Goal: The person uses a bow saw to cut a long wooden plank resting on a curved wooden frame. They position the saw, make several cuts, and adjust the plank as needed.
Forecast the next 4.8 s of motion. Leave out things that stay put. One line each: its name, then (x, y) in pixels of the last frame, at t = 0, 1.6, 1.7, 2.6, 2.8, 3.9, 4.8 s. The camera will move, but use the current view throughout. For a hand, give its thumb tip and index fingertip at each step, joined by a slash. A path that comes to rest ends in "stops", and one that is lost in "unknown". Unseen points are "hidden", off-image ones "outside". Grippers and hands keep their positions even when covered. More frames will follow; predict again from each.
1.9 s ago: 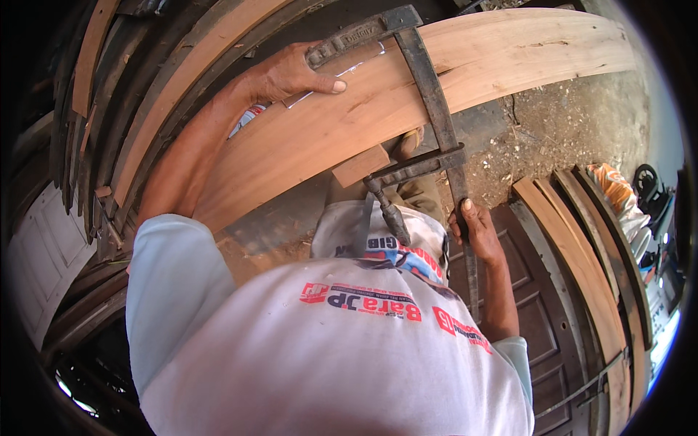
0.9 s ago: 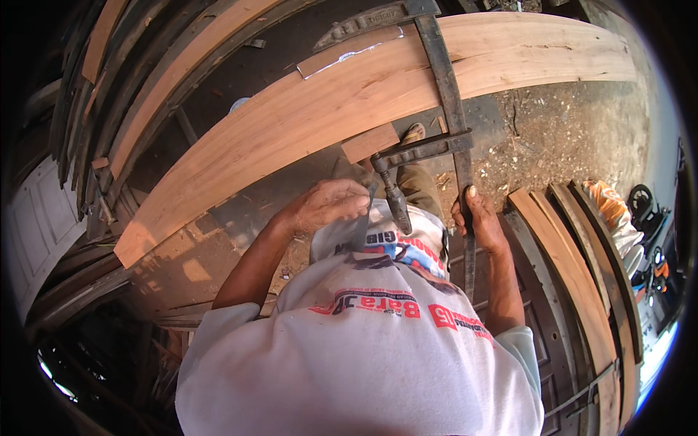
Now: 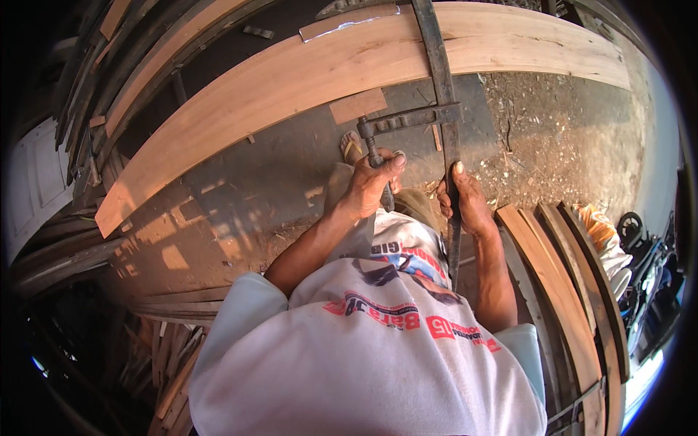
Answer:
long steel F-clamp: (446, 98) (446, 96) (447, 95) (445, 86) (443, 86) (442, 91) (575, 86)
small wooden block: (358, 106) (357, 109) (357, 108) (358, 104) (356, 105) (353, 113) (448, 28)
left hand: (401, 158)/(395, 170) (399, 156)/(403, 167) (398, 156)/(403, 166) (366, 126)/(372, 119) (375, 134)/(378, 126) outside/(319, 5) outside/(336, 21)
right hand: (459, 163)/(441, 192) (464, 161)/(452, 197) (464, 161)/(452, 197) (470, 158)/(451, 189) (469, 160)/(451, 191) (461, 178)/(441, 204) (529, 170)/(493, 172)

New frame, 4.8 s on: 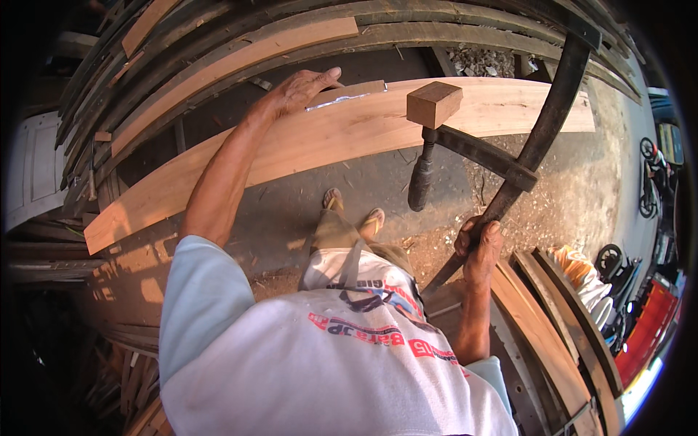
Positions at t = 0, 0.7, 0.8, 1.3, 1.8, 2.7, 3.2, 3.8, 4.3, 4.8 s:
long steel F-clamp: (538, 147) (501, 154) (500, 157) (485, 174) (467, 187) (450, 172) (439, 173) (440, 168) (428, 168) (418, 168)
small wooden block: (434, 104) (405, 114) (400, 115) (360, 149) (348, 157) (356, 174) (357, 179) (361, 174) (356, 172) (347, 174)
left hand: (341, 71)/(339, 89) (325, 69)/(325, 76) (328, 118)/(340, 126) (463, 195)/(486, 179) (450, 208)/(474, 202) (338, 227)/(342, 215) (325, 116)/(309, 115) (345, 73)/(326, 57) (354, 183)/(340, 164) (340, 180)/(328, 147)
right hand: (496, 224)/(465, 227) (475, 229)/(446, 234) (475, 231)/(444, 236) (458, 258)/(428, 261) (449, 268)/(425, 276) (451, 249)/(429, 266) (445, 247)/(425, 268) (447, 240)/(427, 265) (439, 236)/(420, 263) (430, 235)/(415, 263)

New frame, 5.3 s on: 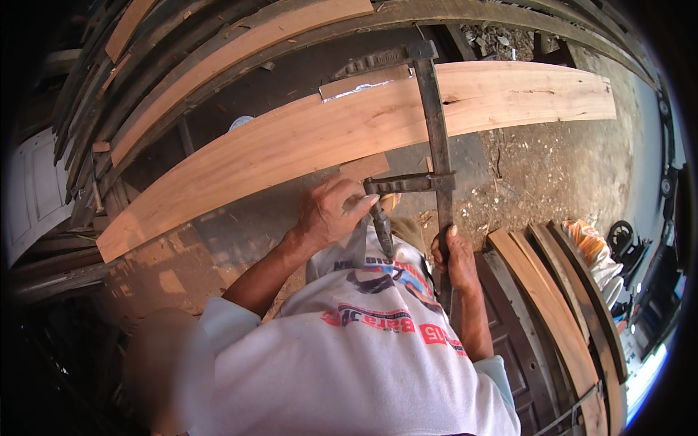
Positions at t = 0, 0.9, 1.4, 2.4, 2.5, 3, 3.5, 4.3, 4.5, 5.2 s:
long steel F-clamp: (440, 155) (456, 156) (457, 152) (454, 153) (454, 153) (453, 153) (453, 154) (452, 152) stops
small wooden block: (364, 168) (377, 164) (380, 164) (380, 167) (380, 168) (380, 171) (379, 170) (377, 160) stops
left hand: (372, 205)/(359, 195) (379, 173)/(393, 184) (382, 175)/(398, 187) (386, 170)/(387, 166) (388, 172)/(387, 167) (381, 186)/(391, 174) (398, 225)/(412, 215) (386, 169)/(387, 160) (366, 167)/(384, 158) (364, 162)/(385, 156)
right hand: (456, 225)/(438, 255) (467, 222)/(447, 248) (471, 217)/(454, 244) (468, 217)/(453, 243) (469, 217)/(453, 243) (469, 216)/(452, 242) (469, 218)/(451, 243) (468, 214)/(450, 241) stops

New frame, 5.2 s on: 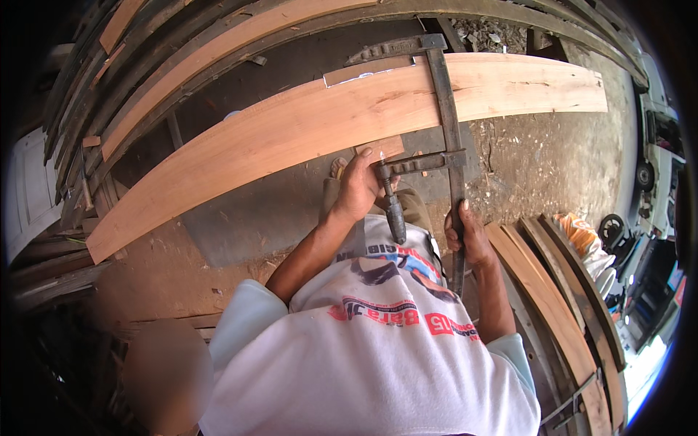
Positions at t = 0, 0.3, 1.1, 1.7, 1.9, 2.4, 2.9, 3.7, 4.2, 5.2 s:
left hand: (365, 149)/(385, 145) (359, 159)/(351, 163) (365, 90)/(351, 88) (370, 93)/(358, 84) (371, 93)/(358, 84) (389, 79)/(382, 71) (384, 82)/(378, 67) (380, 36)/(368, 37) (370, 38)/(361, 42) (373, 41)/(360, 65)

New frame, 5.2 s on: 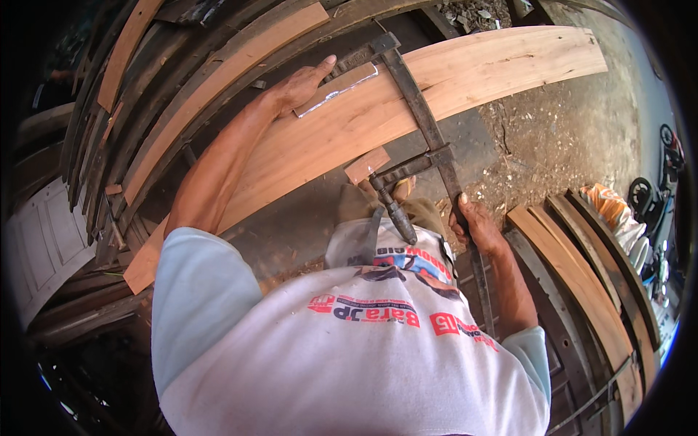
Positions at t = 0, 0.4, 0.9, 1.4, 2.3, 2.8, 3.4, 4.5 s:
left hand: (338, 57)/(338, 80) (336, 57)/(333, 74) (313, 126)/(330, 135) (400, 225)/(409, 214) (409, 220)/(411, 213) (418, 203)/(411, 207) (407, 193)/(409, 198) (405, 184)/(409, 189)

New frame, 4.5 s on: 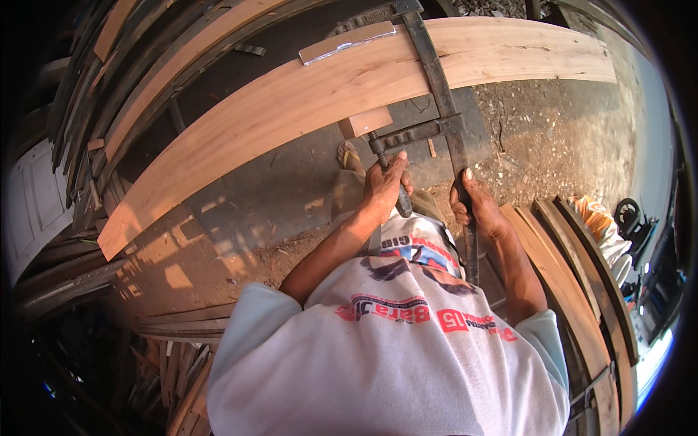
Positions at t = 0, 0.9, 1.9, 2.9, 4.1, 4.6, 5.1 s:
left hand: (405, 155)/(407, 163) (402, 159)/(415, 167) (354, 122)/(375, 113) (394, 161)/(400, 168) (349, 113)/(353, 99) stops

